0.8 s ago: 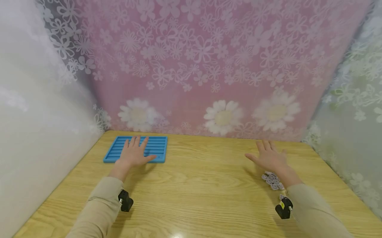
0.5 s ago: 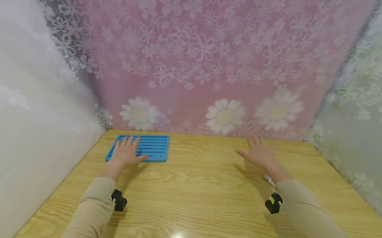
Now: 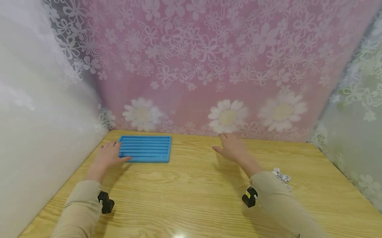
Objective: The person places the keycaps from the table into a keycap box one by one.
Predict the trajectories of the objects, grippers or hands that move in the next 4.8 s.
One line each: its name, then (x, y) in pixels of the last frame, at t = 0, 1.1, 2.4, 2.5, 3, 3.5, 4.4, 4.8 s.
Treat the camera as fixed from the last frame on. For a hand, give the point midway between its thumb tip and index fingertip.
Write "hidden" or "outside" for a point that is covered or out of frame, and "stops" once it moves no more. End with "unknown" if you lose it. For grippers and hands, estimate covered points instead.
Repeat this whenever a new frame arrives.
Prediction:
blue slotted keycap tray: (143, 149) (143, 149) (144, 150) (144, 150) (150, 149) (158, 150) (179, 152) (187, 153)
left hand: (130, 150) (123, 158) (120, 160) (121, 160) (128, 160) (135, 161) (155, 163) (164, 164)
right hand: (220, 140) (174, 152) (170, 160) (171, 160) (177, 160) (186, 162) (208, 164) (216, 167)

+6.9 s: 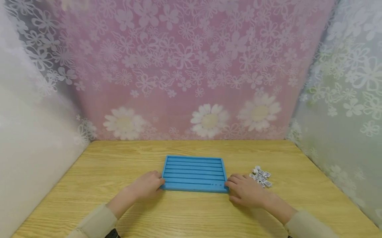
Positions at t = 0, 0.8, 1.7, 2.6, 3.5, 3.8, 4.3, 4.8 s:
blue slotted keycap tray: (194, 173) (196, 180) (197, 185) stops
left hand: (166, 188) (165, 198) (168, 203) (168, 190) stops
right hand: (230, 191) (234, 197) (236, 204) (254, 178) (271, 169) (271, 173) stops

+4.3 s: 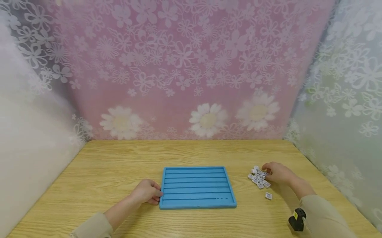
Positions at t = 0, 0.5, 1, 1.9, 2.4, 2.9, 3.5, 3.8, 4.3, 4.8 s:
small white keycap: (266, 173) (266, 173) (267, 173) (260, 167) (250, 166) (239, 167) (223, 165) (215, 165) (204, 163) (192, 164)
right hand: (267, 173) (267, 175) (269, 174) (262, 168) (251, 166) (241, 167) (225, 166) (217, 165) (206, 164) (195, 165)

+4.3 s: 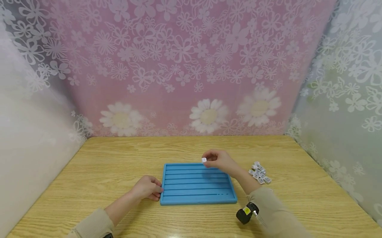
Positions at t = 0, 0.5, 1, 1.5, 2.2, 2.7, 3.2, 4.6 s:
small white keycap: (204, 160) (193, 161) (188, 164) (179, 160) (171, 162) (171, 164) (169, 165) (169, 167)
right hand: (206, 160) (195, 162) (191, 164) (182, 161) (175, 163) (174, 166) stops

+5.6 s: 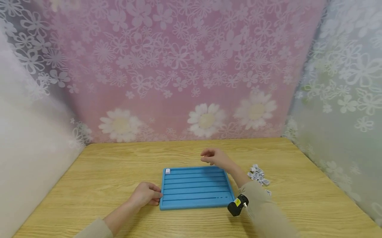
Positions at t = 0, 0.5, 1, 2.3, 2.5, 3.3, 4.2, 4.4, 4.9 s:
small white keycap: (255, 166) (255, 166) (255, 166) (255, 165) (255, 165) (256, 165) (252, 160) (249, 159) (240, 158)
right hand: (205, 157) (231, 157) (253, 157) (257, 164) (257, 165) (258, 165) (254, 160) (251, 159) (243, 157)

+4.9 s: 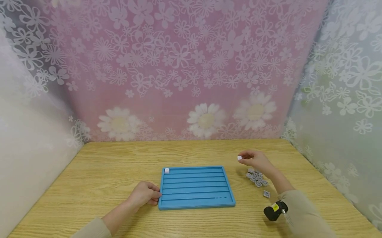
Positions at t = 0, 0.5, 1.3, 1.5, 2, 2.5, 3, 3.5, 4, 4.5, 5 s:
small white keycap: (239, 158) (230, 157) (214, 156) (210, 157) (198, 161) (188, 161) (181, 163) (177, 165) (175, 167) stops
right hand: (242, 157) (233, 157) (216, 157) (213, 158) (201, 161) (191, 162) (184, 164) (181, 165) (178, 168) stops

